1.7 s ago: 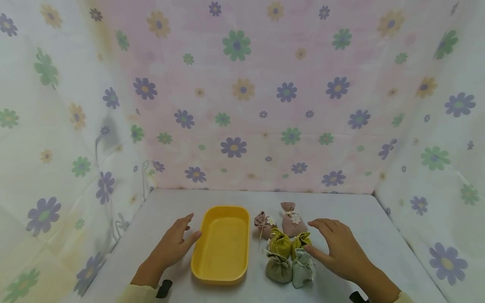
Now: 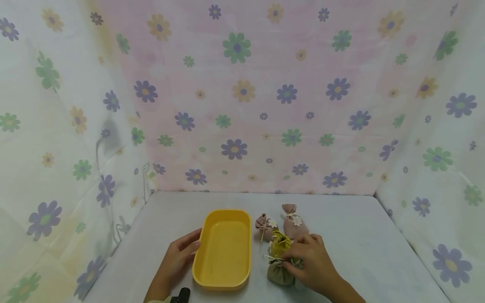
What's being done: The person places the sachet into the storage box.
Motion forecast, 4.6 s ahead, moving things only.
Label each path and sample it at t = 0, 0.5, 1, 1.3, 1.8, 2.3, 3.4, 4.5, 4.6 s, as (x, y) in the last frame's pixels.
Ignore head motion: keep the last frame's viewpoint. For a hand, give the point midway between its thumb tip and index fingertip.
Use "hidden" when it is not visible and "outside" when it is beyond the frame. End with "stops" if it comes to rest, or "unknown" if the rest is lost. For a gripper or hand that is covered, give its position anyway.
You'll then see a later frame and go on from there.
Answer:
olive green sachet: (280, 274) (275, 268) (270, 255) (261, 244) (246, 230) (232, 224) (223, 229) stops
right hand: (275, 262) (274, 256) (269, 242) (260, 232) (241, 217) (226, 212) (216, 218) (222, 219) (225, 219)

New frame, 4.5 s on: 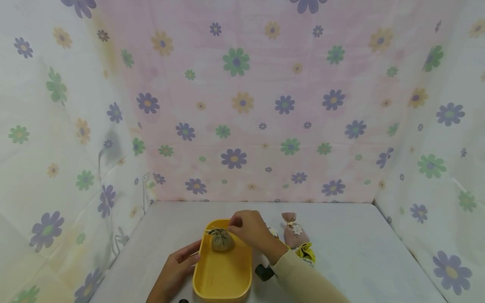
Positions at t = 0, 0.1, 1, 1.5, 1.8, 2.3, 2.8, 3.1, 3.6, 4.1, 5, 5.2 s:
pale blue-grey sachet: (306, 279) (306, 279) (306, 279) (306, 279) (306, 279) (306, 279) (309, 282) (308, 282) (308, 283) (303, 281) (292, 263) (287, 258)
right hand: (223, 228) (225, 227) (261, 240) (285, 244) (291, 248) (295, 252) (293, 260) (293, 262) (294, 262) (292, 259) (278, 249) (274, 245)

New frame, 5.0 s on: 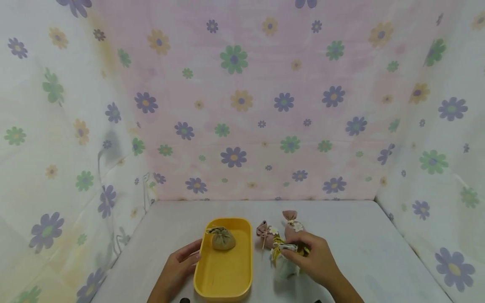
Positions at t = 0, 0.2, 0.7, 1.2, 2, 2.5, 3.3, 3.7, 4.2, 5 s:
pale blue-grey sachet: (286, 265) (282, 261) (273, 252) (266, 244) (252, 234) (247, 231) (241, 236) (240, 239) stops
right hand: (278, 247) (274, 244) (265, 236) (258, 227) (242, 218) (236, 216) (231, 219) (230, 220) (231, 224) (232, 225)

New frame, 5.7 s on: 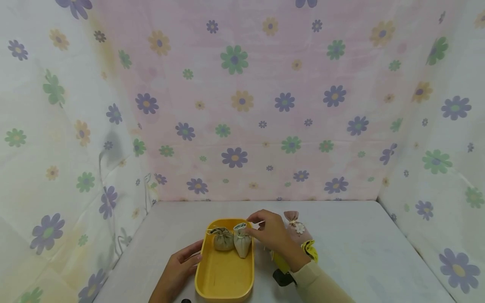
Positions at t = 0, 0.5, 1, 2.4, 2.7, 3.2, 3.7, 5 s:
yellow sachet: (280, 261) (280, 261) (280, 261) (282, 259) (282, 259) (283, 258) (280, 257) (272, 247)
right hand: (242, 225) (257, 226) (268, 234) (272, 244) (272, 246) (274, 245) (276, 244) (269, 235)

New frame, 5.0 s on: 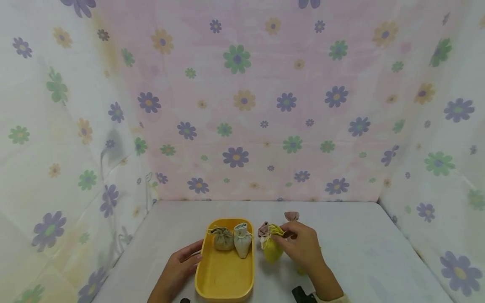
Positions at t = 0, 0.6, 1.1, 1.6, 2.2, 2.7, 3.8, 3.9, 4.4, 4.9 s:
yellow sachet: (273, 247) (266, 242) (256, 241) (243, 243) (232, 248) (226, 253) (220, 260) stops
right hand: (270, 235) (261, 228) (251, 226) (238, 228) (226, 233) (220, 238) (211, 245) (211, 244) (214, 243) (228, 242)

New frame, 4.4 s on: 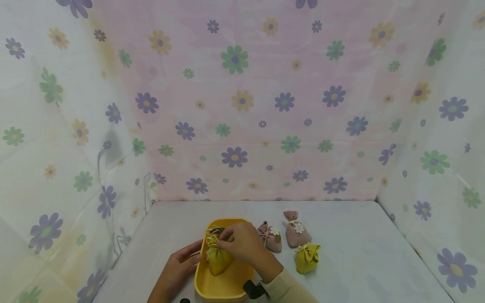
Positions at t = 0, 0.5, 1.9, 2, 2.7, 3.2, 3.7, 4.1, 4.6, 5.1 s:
yellow sachet: (307, 259) (307, 259) (307, 259) (307, 259) (307, 252) (305, 251) (304, 252) (304, 253) (299, 251) (295, 248)
right hand: (213, 243) (227, 243) (293, 241) (295, 243) (301, 250) (301, 246) (301, 245) (301, 244) (299, 244) (295, 240)

